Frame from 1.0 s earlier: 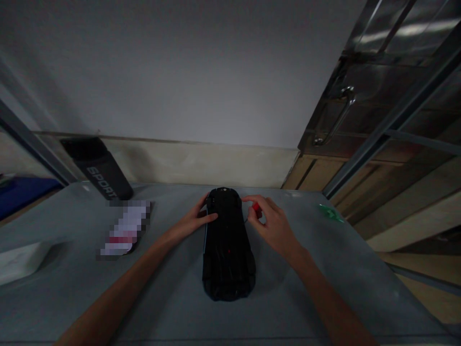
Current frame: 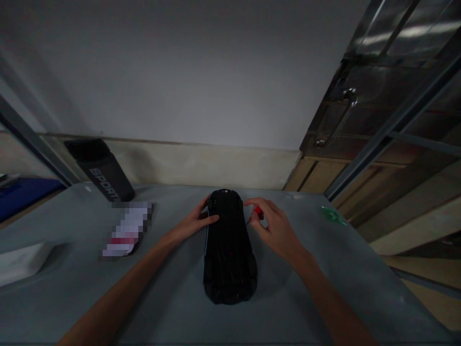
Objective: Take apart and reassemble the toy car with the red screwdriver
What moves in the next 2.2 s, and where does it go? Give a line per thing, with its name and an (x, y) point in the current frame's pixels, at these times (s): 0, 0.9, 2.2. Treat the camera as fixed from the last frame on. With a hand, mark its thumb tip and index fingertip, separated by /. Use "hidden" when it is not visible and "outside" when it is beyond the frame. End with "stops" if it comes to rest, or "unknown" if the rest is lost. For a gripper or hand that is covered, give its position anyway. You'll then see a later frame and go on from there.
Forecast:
red screwdriver: (256, 211) (258, 212) (211, 207)
right hand: (252, 212)/(242, 207) (254, 212)/(250, 210) (205, 212)/(207, 219)

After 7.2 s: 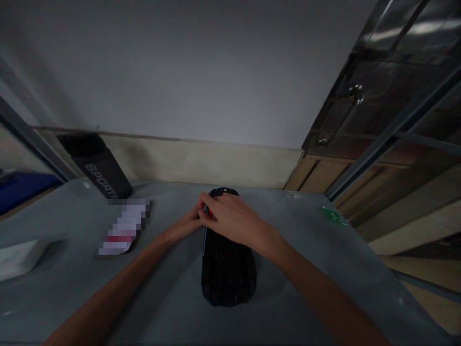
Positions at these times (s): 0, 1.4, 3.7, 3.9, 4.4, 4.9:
red screwdriver: (210, 214) (264, 205) (258, 226) stops
left hand: (212, 217)/(215, 205) (219, 215)/(216, 194) (211, 216)/(215, 195) (210, 217)/(215, 195) (208, 216)/(214, 193) (211, 227)/(215, 195)
right hand: (201, 211)/(200, 209) (258, 195)/(252, 195) (246, 195)/(243, 204) (234, 191)/(234, 191) (235, 186)/(230, 188) (235, 187)/(229, 188)

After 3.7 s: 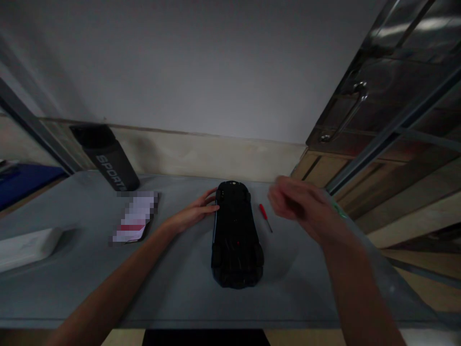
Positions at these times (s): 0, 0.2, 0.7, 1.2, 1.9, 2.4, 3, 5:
black toy car chassis: (236, 232) (236, 232) (237, 232) (236, 235) (237, 235) (271, 226) (282, 231) (280, 234)
left hand: (220, 207)/(221, 188) (219, 208)/(222, 188) (217, 207)/(221, 186) (220, 217)/(221, 188) (218, 217)/(221, 188) (221, 214)/(220, 187) (220, 211)/(221, 187) (224, 211)/(221, 187)
right hand: (255, 186)/(252, 195) (241, 184)/(240, 184) (241, 179)/(236, 181) (241, 180)/(235, 181) (218, 228)/(214, 195) (272, 209)/(263, 200) (296, 222)/(282, 213) (276, 214)/(271, 209)

